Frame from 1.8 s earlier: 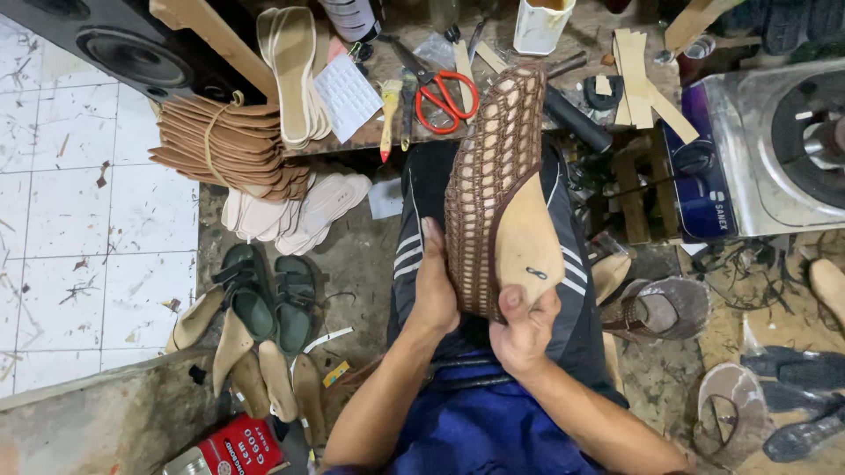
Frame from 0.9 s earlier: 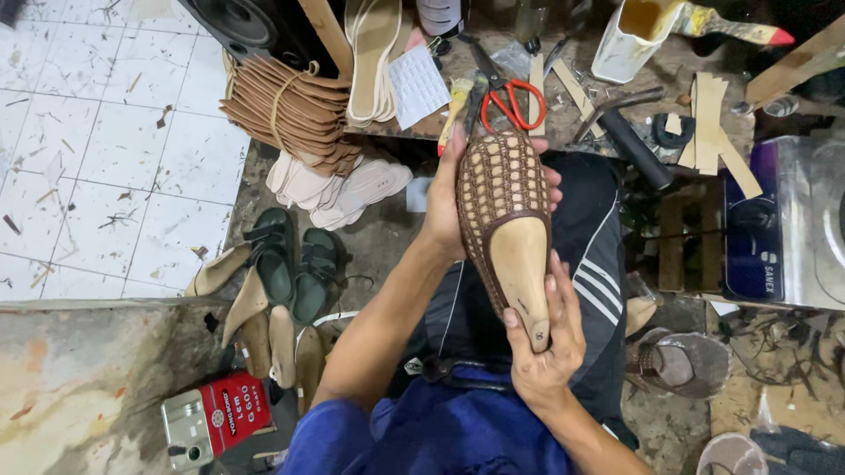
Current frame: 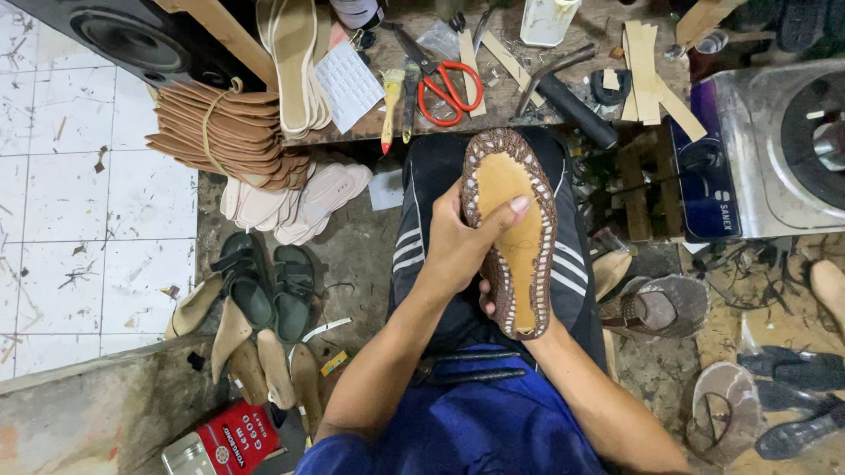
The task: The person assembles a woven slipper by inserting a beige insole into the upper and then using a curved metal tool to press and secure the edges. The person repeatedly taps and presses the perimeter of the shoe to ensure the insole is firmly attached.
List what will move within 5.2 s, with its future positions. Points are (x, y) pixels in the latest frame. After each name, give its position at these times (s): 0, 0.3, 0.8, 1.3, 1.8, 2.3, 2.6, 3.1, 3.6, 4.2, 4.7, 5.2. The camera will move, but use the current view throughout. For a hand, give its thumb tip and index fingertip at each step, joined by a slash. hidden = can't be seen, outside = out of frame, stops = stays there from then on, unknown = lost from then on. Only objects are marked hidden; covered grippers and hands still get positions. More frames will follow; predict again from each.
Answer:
brown woven shoe on a last: (510, 231) (498, 219) (514, 184) (477, 192) (502, 185) (491, 158) (501, 149) (491, 149) (488, 153) (483, 157) stops
beige insole strip: (643, 73) (643, 73) (643, 73) (649, 68) (705, 43) (763, 41) (547, 167) (491, 170) (487, 157) (478, 158) stops
black-handled curved metal hammer: (568, 103) (568, 103) (568, 103) (568, 103) (568, 103) (568, 103) (568, 103) (568, 103) (568, 103) (630, 80) (522, 190) (576, 239)
left hand: (520, 206)/(514, 183) (490, 193)/(480, 151) (516, 203)/(516, 154) (428, 201)/(407, 174) (447, 191)/(433, 167) (425, 166)/(420, 148) (412, 162)/(418, 144) (415, 166)/(417, 148) (430, 163)/(415, 141) (428, 155)/(408, 134) stops
right hand: (527, 251)/(495, 247) (520, 245)/(487, 238) (634, 129)/(636, 119) (649, 94)/(659, 87) (689, 62)/(683, 60) (728, 70)/(725, 72) (537, 169)/(524, 167) (480, 174)/(474, 176) (595, 103)/(611, 86) (601, 113)/(617, 110) (494, 225)/(505, 205) (532, 237)/(542, 213)

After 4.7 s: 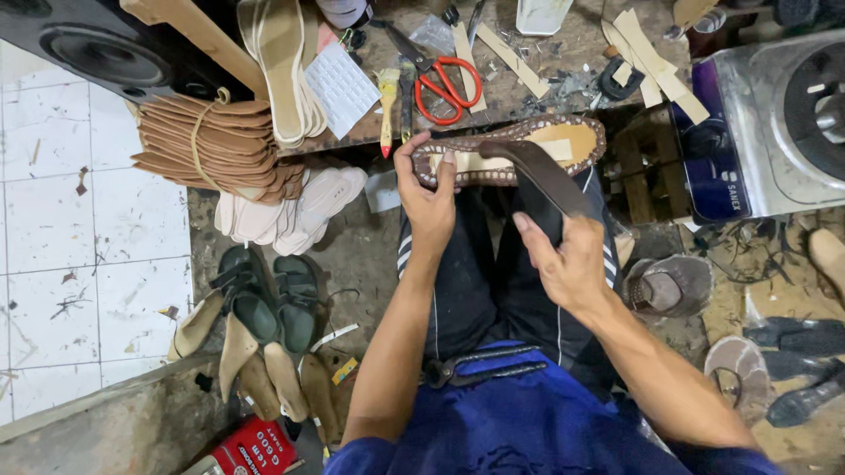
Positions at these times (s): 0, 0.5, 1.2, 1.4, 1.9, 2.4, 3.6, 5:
brown woven shoe on a last: (508, 152) (505, 156) (507, 158) (508, 157) (502, 155) (500, 154) (507, 160) (502, 211)
beige insole strip: (502, 157) (499, 156) (500, 157) (502, 158) (509, 155) (520, 157) (487, 167) hidden
black-handled curved metal hammer: (548, 182) (614, 229) (618, 171) (616, 177) (509, 192) (517, 196) (601, 205) (558, 85)
left hand: (450, 156)/(429, 136) (446, 152)/(426, 135) (443, 158)/(422, 136) (440, 157)/(418, 136) (394, 160)/(416, 141) (396, 160)/(422, 141) (418, 167)/(403, 150) (417, 238)/(424, 201)
right hand: (521, 220)/(528, 199) (567, 230)/(575, 205) (594, 211)/(593, 215) (614, 197)/(609, 208) (502, 220)/(508, 187) (491, 237)/(501, 216) (592, 212)/(612, 206) (590, 103)/(602, 83)

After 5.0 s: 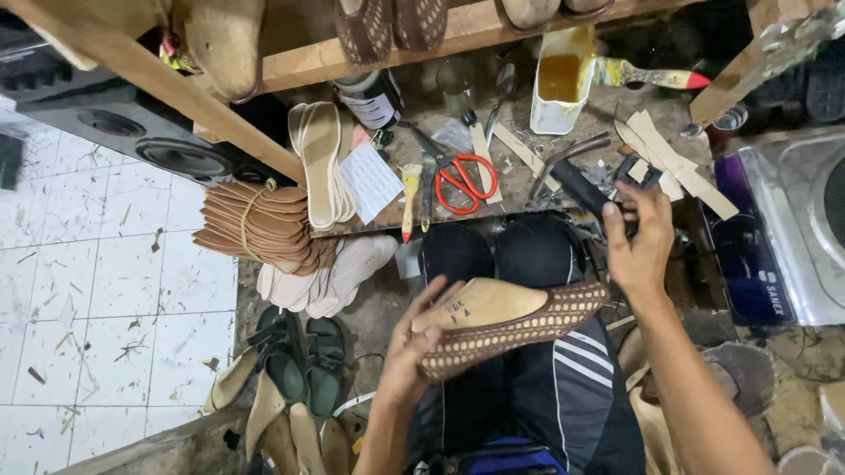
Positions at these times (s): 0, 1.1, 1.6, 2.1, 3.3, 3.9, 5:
brown woven shoe on a last: (508, 323) outside (229, 52) stops
wooden shoe last: (224, 46) (224, 46) outside (310, 117) (491, 337) (518, 284) (524, 286)
left hand: (430, 337)/(440, 298) outside (240, 8)/outside (327, 221)/(294, 188) (556, 357)/(555, 310) (335, 88)/(243, 40) (468, 297)/(461, 259)
right hand: (607, 207)/(618, 188) (567, 306)/(569, 289) (558, 304)/(560, 286) (574, 300)/(578, 282) (550, 353)/(566, 324) (599, 277)/(595, 280) (605, 269)/(602, 271)

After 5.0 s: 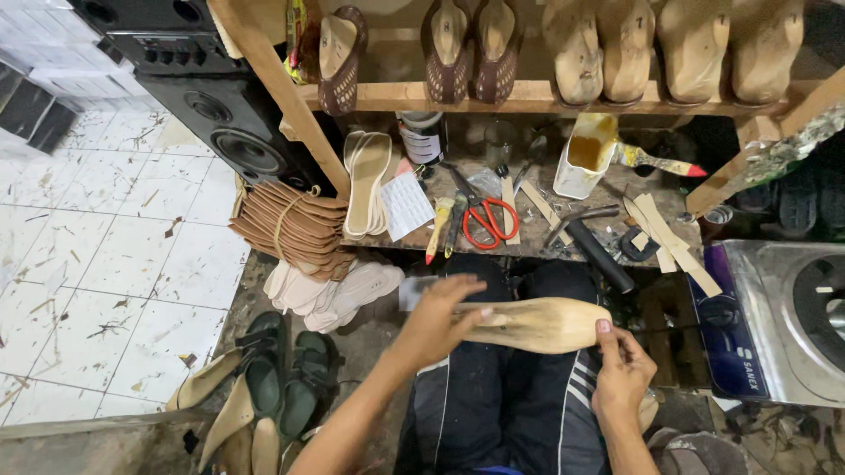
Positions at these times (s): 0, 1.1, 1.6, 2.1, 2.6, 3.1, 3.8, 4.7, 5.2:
wooden shoe last: (531, 325) (526, 332) (533, 330) (514, 332) (534, 333) (507, 336) (509, 333) (504, 336) (497, 334)
left hand: (487, 315)/(485, 283) (520, 371)/(508, 312) (510, 364)/(504, 308) (590, 365)/(607, 302) (477, 339)/(468, 297) (424, 353)/(413, 306) (404, 315)/(402, 295) (398, 315)/(389, 292) (440, 431)/(409, 373)
right hand: (603, 324)/(599, 326) (580, 333)/(585, 337) (583, 334)/(581, 337) (581, 345)/(586, 347) (566, 337)/(565, 345) (568, 337)/(569, 345) (570, 331)/(572, 335) (589, 332)/(594, 318) (618, 474)/(616, 465)

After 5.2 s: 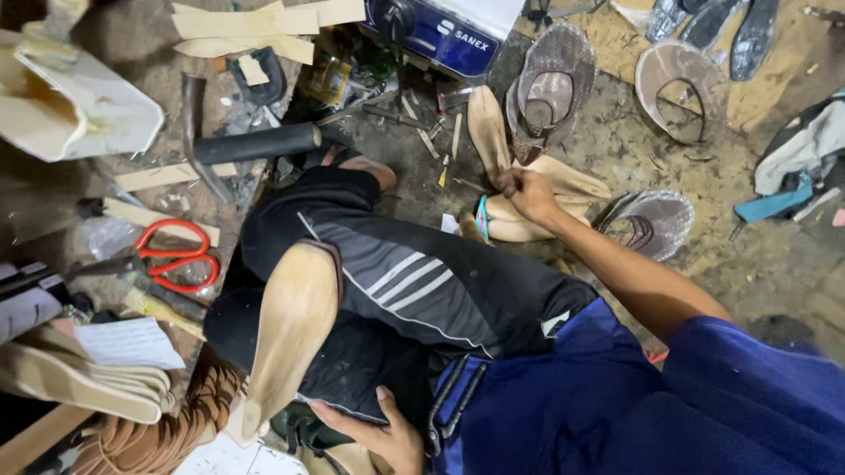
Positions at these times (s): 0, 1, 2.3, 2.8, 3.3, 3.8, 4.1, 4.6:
brown woven shoe upper: (552, 90) (556, 81) (270, 256) (411, 243) (404, 222) (388, 227) (317, 255) (329, 228)
left hand: (382, 387)/(315, 403) (379, 391)/(311, 399) (307, 390)/(301, 370) (382, 395)/(335, 383) (358, 414)/(327, 406) (331, 431)/(295, 438) (273, 459)/outside (295, 367)/(269, 359)
right hand: (502, 181)/(496, 175) (577, 97)/(574, 82) (367, 405)/(348, 406) (425, 218)/(413, 199) (445, 156)/(441, 146) (443, 156)/(438, 148) (361, 175)/(369, 173) (330, 163)/(340, 159)

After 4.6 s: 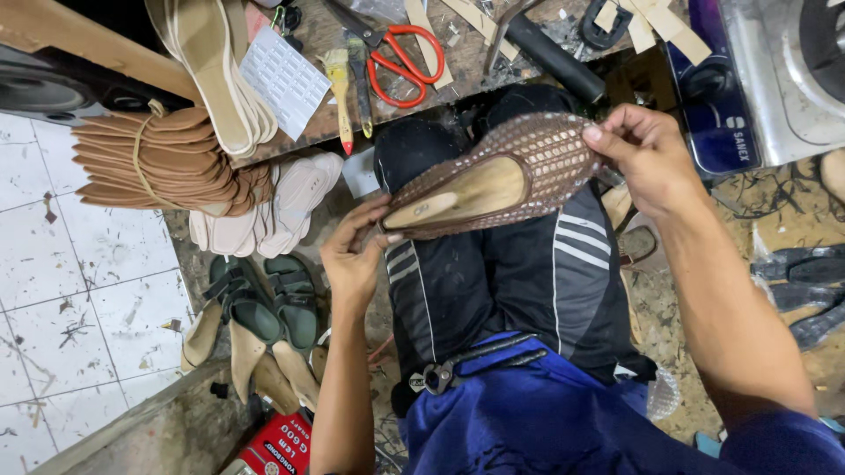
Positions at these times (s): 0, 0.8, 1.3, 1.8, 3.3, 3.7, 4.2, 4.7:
wooden shoe last: (475, 187) (475, 187) (547, 239) (551, 240) (526, 245) (526, 245) (531, 244) (559, 248)
brown woven shoe upper: (515, 172) (542, 216) (542, 219) (547, 222) (538, 227) (542, 227) (539, 227) (551, 230)
left hand: (393, 236)/(385, 211) (440, 276)/(436, 244) (476, 293)/(470, 257) (486, 297)/(476, 260) (451, 292)/(441, 265) (452, 293)/(440, 268) (457, 297)/(447, 261) (486, 308)/(478, 273)
right hand: (591, 133)/(602, 137) (645, 176)/(647, 180) (645, 178)/(650, 185) (643, 179)/(644, 185) (640, 185)/(646, 194) (640, 188)/(645, 198) (636, 186)/(640, 197) (632, 185)/(637, 196)

